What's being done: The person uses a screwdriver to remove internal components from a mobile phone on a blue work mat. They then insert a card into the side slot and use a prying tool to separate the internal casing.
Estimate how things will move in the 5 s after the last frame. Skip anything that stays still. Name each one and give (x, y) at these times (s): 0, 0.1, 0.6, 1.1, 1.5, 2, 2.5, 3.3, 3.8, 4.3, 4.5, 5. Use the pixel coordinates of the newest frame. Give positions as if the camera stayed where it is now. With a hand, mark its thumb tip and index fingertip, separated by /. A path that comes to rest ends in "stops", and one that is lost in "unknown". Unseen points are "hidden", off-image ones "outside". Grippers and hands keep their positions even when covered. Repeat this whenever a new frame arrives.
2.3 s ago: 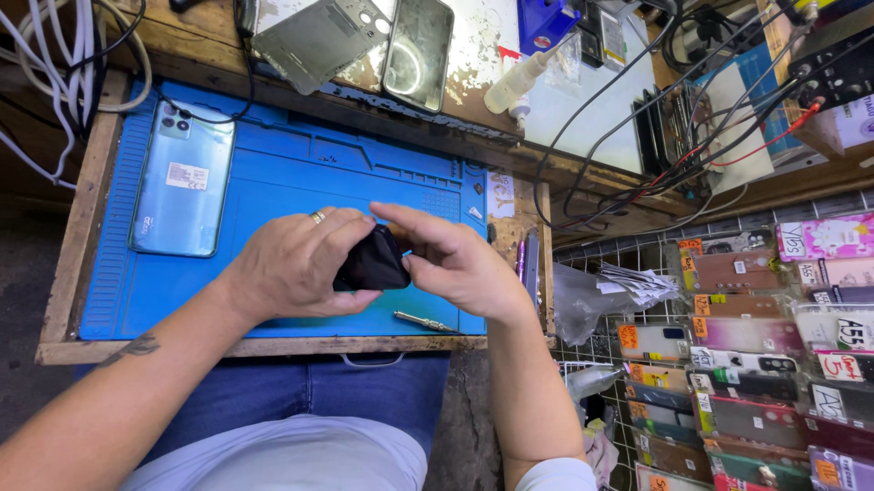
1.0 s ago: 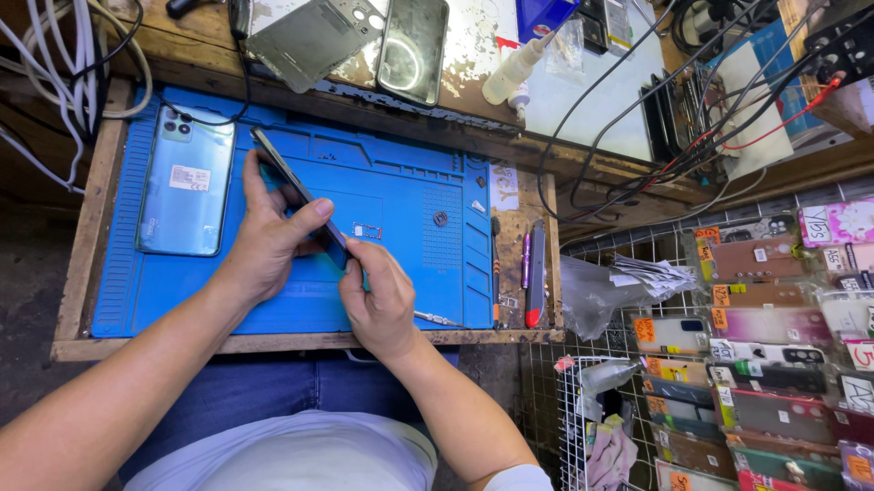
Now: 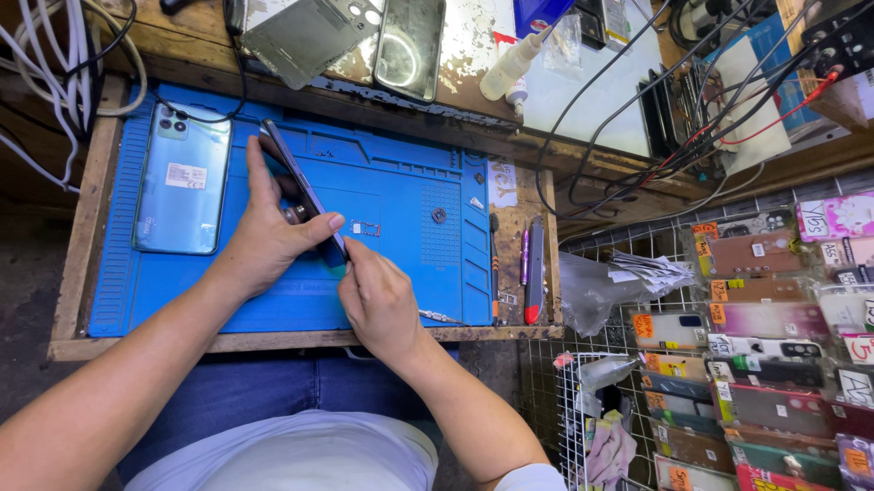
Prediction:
silver precision screwdriver: (434, 315) (434, 315) (434, 315) (434, 315) (434, 315) (434, 315) (423, 312) (410, 309) (422, 274) (311, 268) stops
left hand: (341, 214)/(246, 132) (342, 218)/(246, 133) (348, 221)/(254, 130) (351, 225)/(252, 125) (348, 223)/(252, 129) (345, 217)/(273, 128) (340, 211)/(284, 129) (258, 161)/(325, 156) (265, 167)/(332, 156) (267, 165)/(333, 156) (269, 167)/(334, 157) (266, 169)/(321, 154)
right hand: (348, 266)/(347, 240) (345, 267)/(345, 240) (350, 270)/(346, 245) (351, 272)/(349, 253) (344, 268)/(334, 260) (333, 262)/(316, 246) (332, 249)/(314, 230) (421, 320)/(421, 296) (433, 291)/(454, 256) (335, 292)/(353, 271) (332, 293)/(350, 275) (328, 289)/(354, 301)

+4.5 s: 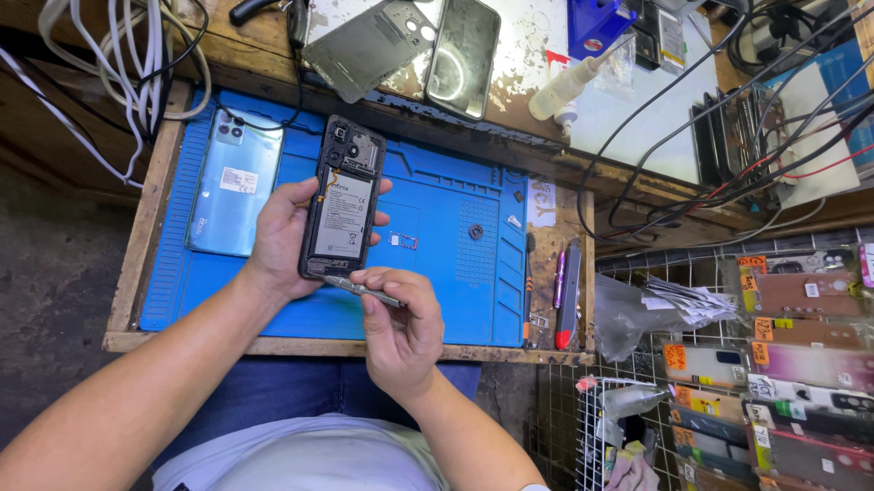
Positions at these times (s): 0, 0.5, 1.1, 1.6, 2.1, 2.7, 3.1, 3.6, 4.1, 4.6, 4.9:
silver precision screwdriver: (362, 289) (354, 291) (345, 291) (350, 288) (347, 292) (343, 292) (341, 290) (334, 286) (340, 287) (357, 289) (351, 285)
right hand: (365, 301)/(385, 286) (361, 297)/(386, 312) (355, 311)/(361, 302) (364, 309)/(368, 295) (354, 312)/(358, 298) (340, 313)/(356, 297) (339, 303)/(364, 312) (339, 307)/(342, 296) (349, 308)/(347, 273) (345, 306)/(360, 264) (351, 296)/(356, 272)

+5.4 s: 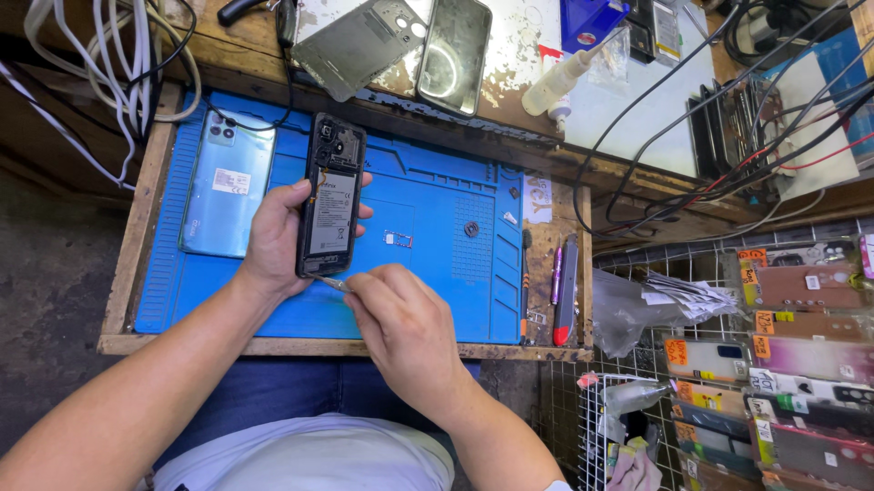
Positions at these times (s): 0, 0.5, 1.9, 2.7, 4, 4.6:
black phone with exposed battery: (330, 196) (330, 195) (321, 186) (293, 170) (318, 170) (331, 167)
silver precision screwdriver: (337, 285) (350, 279) (410, 279) (406, 194) hidden hidden
plastic packet with purple banknote print: hidden hidden hidden hidden outside (35, 363)
left hand: (305, 177)/(359, 165) (304, 176)/(358, 166) (281, 165)/(354, 153) (247, 153)/(321, 131) (292, 129)/(360, 122) (306, 141)/(366, 140)
right hand: (346, 301)/(348, 284) (373, 304)/(363, 287) (394, 278)/(399, 261) (391, 190)/(397, 189) (76, 356)/(124, 231) (135, 299)/(115, 267)

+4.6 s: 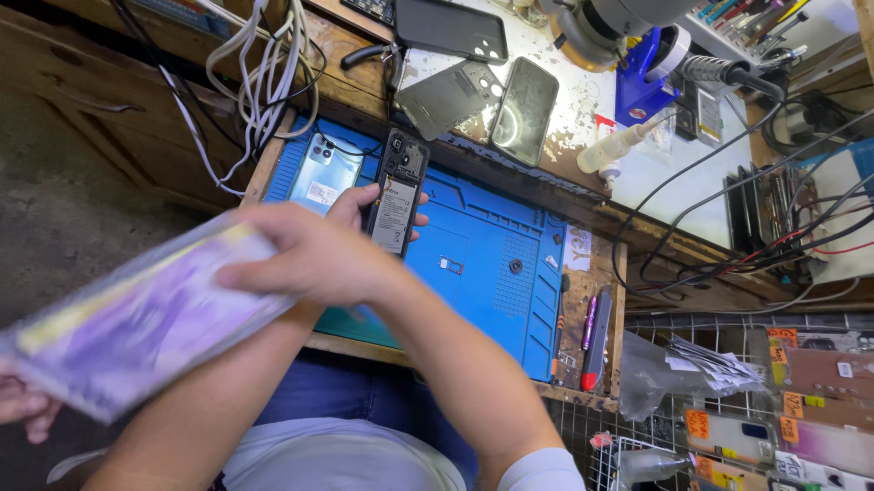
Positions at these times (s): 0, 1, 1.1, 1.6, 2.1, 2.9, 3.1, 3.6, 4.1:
black phone with exposed battery: (397, 194) (397, 206) (395, 207) (387, 208) (386, 209) (393, 210) (396, 215) (399, 222) (404, 222)
silver precision screwdriver: hidden (483, 145) (495, 182) (550, 265) (545, 274) (518, 302) (523, 316) stops
plastic packet with purple banknote print: (143, 321) (445, 19) (466, 52) stops
left hand: (381, 169)/(431, 175) (383, 175)/(431, 178) (380, 177)/(428, 178) (364, 190)/(412, 185) (363, 191)/(412, 187) (369, 184)/(421, 186) (371, 183)/(428, 188) (378, 188)/(436, 197) (387, 194)/(430, 196)
right hand: (222, 281)/(208, 252) (505, 48)/(520, 43) (508, 93)/(517, 67) (561, 262)/(555, 249) (541, 284)/(546, 263) (502, 292)/(512, 277) (424, 310)/(438, 286) (393, 301)/(405, 285) (400, 300)/(410, 280)

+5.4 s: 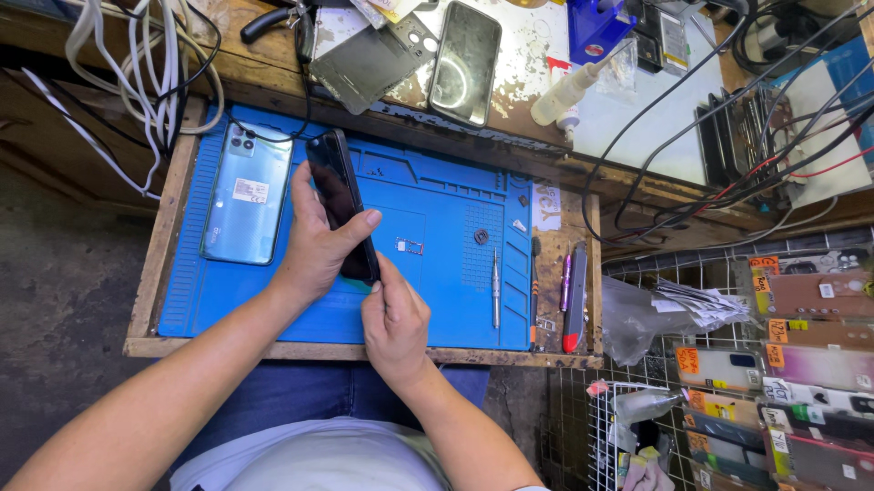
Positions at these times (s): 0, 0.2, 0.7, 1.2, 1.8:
black phone with exposed battery: (344, 206) (341, 206) (353, 216) (349, 215) (370, 224)
left hand: (384, 208)/(332, 144) (377, 203)/(333, 141) (351, 198)/(340, 142) (372, 222)/(339, 143) (382, 261)/(360, 151)
right hand: (378, 284)/(380, 253) (371, 287)/(370, 254) (379, 287)/(375, 230) (370, 281)/(366, 229) (385, 285)/(379, 246)

